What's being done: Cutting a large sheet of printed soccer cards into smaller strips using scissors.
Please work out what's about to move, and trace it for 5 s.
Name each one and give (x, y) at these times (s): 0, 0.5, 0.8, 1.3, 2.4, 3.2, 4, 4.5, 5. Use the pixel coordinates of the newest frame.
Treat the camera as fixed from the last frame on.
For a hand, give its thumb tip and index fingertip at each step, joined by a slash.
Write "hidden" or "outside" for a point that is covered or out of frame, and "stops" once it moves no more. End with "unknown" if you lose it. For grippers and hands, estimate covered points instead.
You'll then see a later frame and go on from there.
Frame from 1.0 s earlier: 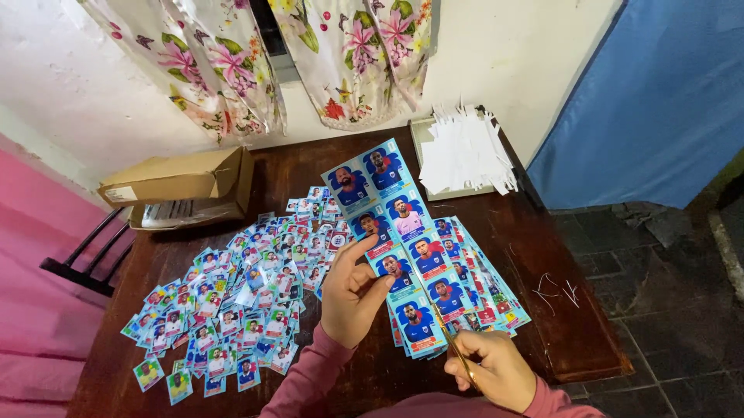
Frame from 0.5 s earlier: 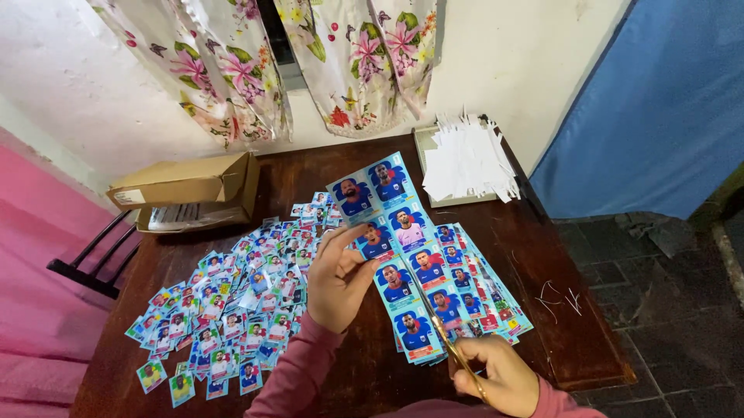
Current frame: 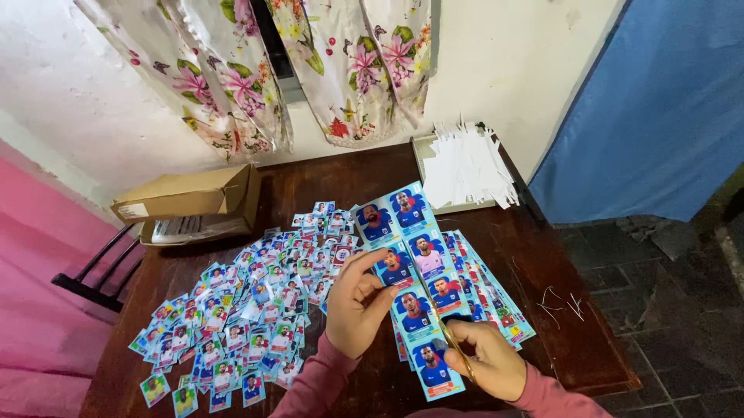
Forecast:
gold-handled scissors: (443, 329) (446, 332) (447, 333) (444, 334) (441, 316) (444, 309) (433, 338) (521, 368) (521, 300)
sheet of blue soccer cards: (416, 284) (421, 286) (421, 287) (420, 289) (429, 299) (433, 296) (411, 336) (403, 334) (400, 328)
left hand: (394, 291)/(384, 254) (398, 292)/(389, 257) (400, 294)/(391, 258) (395, 287)/(383, 251) (404, 289)/(397, 256) (410, 289)/(403, 255) (403, 305)/(399, 285) (397, 312)/(388, 301) (406, 326)/(382, 304)
right hand: (442, 357)/(452, 358) (443, 361)/(470, 363) (443, 362)/(471, 365) (440, 364)/(469, 364) (437, 349)/(465, 348) (440, 350)/(468, 349) (422, 336)/(433, 348) (517, 390)/(525, 386) (518, 331)/(526, 342)

